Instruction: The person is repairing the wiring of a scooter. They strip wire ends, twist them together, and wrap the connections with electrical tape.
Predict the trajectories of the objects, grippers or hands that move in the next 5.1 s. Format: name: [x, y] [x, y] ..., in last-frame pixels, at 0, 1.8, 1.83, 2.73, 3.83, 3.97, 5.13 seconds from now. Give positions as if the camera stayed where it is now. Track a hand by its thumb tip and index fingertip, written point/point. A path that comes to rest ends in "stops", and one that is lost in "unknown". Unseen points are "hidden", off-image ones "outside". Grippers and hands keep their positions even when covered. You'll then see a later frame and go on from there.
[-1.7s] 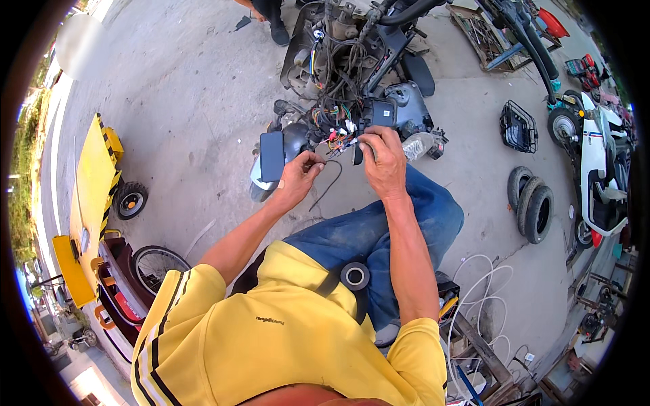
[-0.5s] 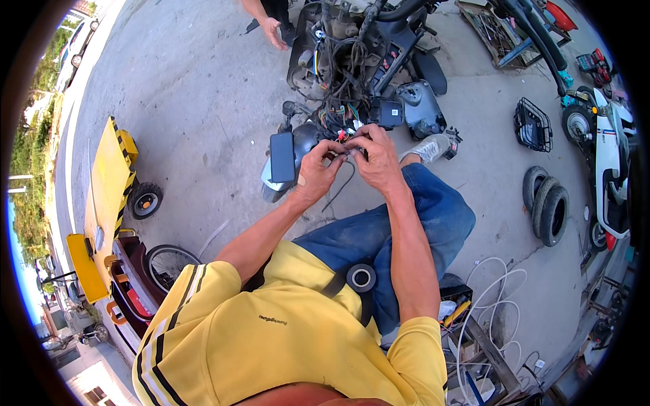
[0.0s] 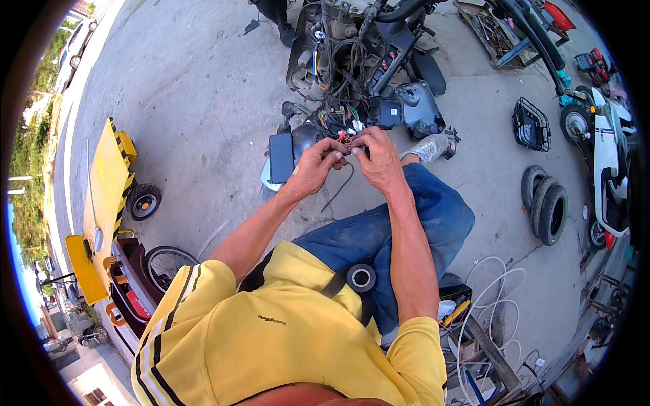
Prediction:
left hand: [338, 154]/[343, 152] [348, 156]/[346, 150] [348, 156]/[346, 150] [354, 159]/[355, 158] [345, 156]/[350, 160] [347, 158]/[350, 161] [349, 164]/[348, 159]

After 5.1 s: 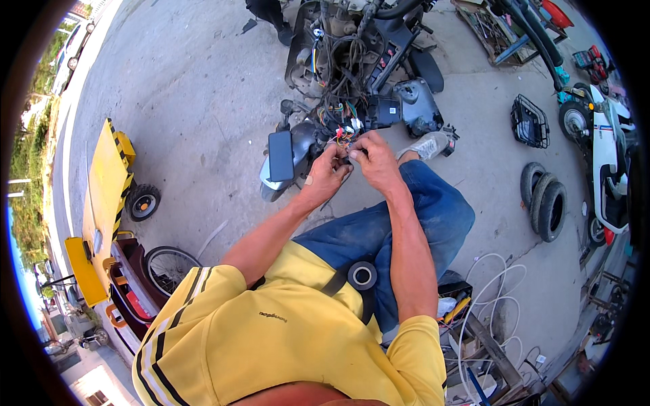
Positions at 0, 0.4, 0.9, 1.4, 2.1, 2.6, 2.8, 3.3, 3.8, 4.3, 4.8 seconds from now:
left hand: [349, 161]/[348, 156] [343, 154]/[346, 155] [354, 167]/[351, 163] [343, 154]/[344, 154] [329, 147]/[332, 150] [324, 143]/[326, 147] [326, 148]/[327, 149] [336, 153]/[338, 153] [333, 149]/[334, 156] [336, 152]/[334, 158] [338, 154]/[336, 156]
right hand: [355, 152]/[356, 150] [355, 157]/[355, 155] [356, 154]/[356, 153] [354, 154]/[355, 152] [359, 153]/[360, 148] [347, 158]/[350, 148] [347, 156]/[349, 149] [347, 155]/[345, 149] [343, 157]/[344, 152] [367, 278]/[366, 265] [369, 286]/[371, 274]

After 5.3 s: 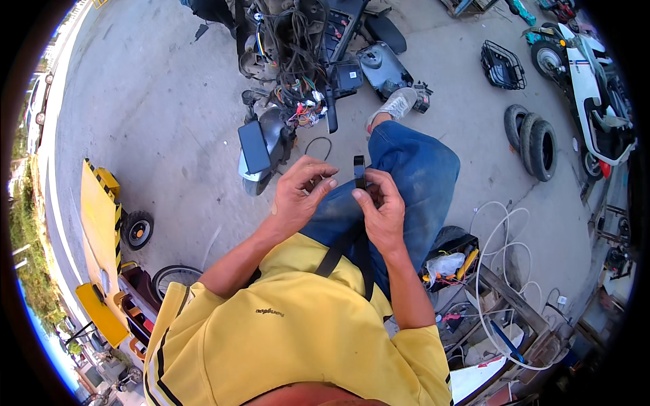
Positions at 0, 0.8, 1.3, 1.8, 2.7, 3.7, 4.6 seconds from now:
black electrical tape roll: [360, 172] [356, 181] [349, 179] [354, 181] [368, 249] [360, 250] [360, 250]
left hand: [332, 182]/[333, 170] [340, 192]/[334, 185] [326, 206]/[325, 197] [343, 202]/[334, 183] [334, 226]/[335, 218] [298, 126]/[291, 126] [304, 137]/[302, 135]
right hand: [355, 192]/[363, 178] [355, 199]/[359, 185] [350, 195]/[356, 183] [353, 197]/[358, 185] [371, 264]/[373, 253] [311, 129]/[308, 125] [315, 133]/[313, 128]

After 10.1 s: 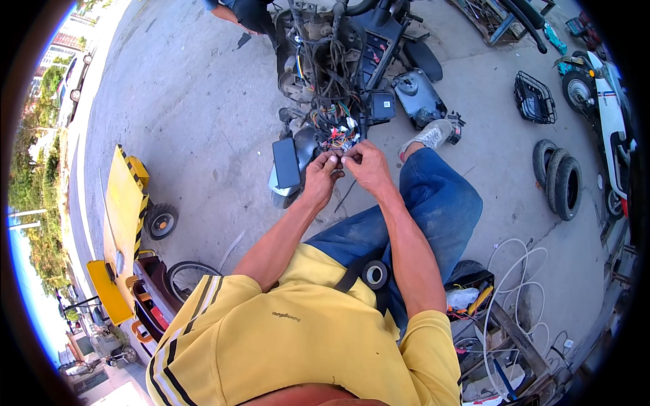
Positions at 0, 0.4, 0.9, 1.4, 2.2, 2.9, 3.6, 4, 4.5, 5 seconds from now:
black electrical tape roll: [374, 274] [374, 274] [374, 274] [374, 274] [374, 274] [374, 274] [374, 274] [374, 274] [374, 275] [386, 230]
left hand: [335, 157]/[340, 154] [337, 159]/[340, 156] [331, 156]/[335, 154] [333, 156]/[331, 154] [344, 158]/[346, 156] [347, 157]/[347, 157] [335, 154]/[342, 154] [303, 105]/[305, 108] [310, 80]/[309, 86] [357, 217]/[362, 206]
right hand: [345, 160]/[347, 157] [348, 161]/[347, 155] [342, 161]/[342, 154] [342, 162]/[341, 160] [366, 148]/[363, 143] [373, 147]/[371, 142] [377, 147]/[383, 139] [368, 211]/[366, 202] [376, 295]/[379, 280] [383, 247]/[389, 238]

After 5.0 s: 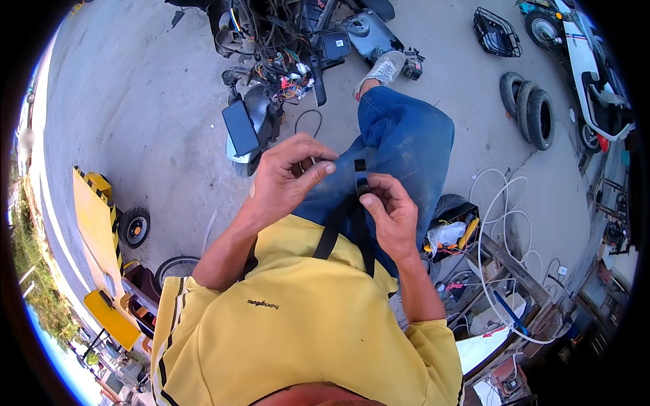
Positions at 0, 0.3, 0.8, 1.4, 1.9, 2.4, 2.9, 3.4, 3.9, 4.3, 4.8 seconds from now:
black electrical tape roll: [362, 177] [360, 166] [356, 154] [354, 151] [352, 151] [353, 152] [350, 151] [347, 154] [352, 157] [357, 163] [368, 158]
left hand: [327, 168]/[329, 155] [335, 183]/[339, 165] [340, 176]/[343, 163] [339, 169]/[339, 158] [333, 158]/[334, 151] [327, 160]/[330, 153] [328, 168]/[329, 156] [335, 172]/[329, 165] [330, 185]/[323, 175] [346, 186]/[332, 169] [356, 178]/[355, 159]
right hand: [362, 196]/[366, 184] [356, 185]/[365, 172] [348, 176]/[360, 164] [346, 171]/[358, 160] [344, 173]/[355, 160] [348, 173]/[357, 158] [346, 173]/[356, 158] [347, 177]/[354, 160] [353, 172]/[357, 158] [360, 175]/[362, 164] [368, 172]/[368, 162]

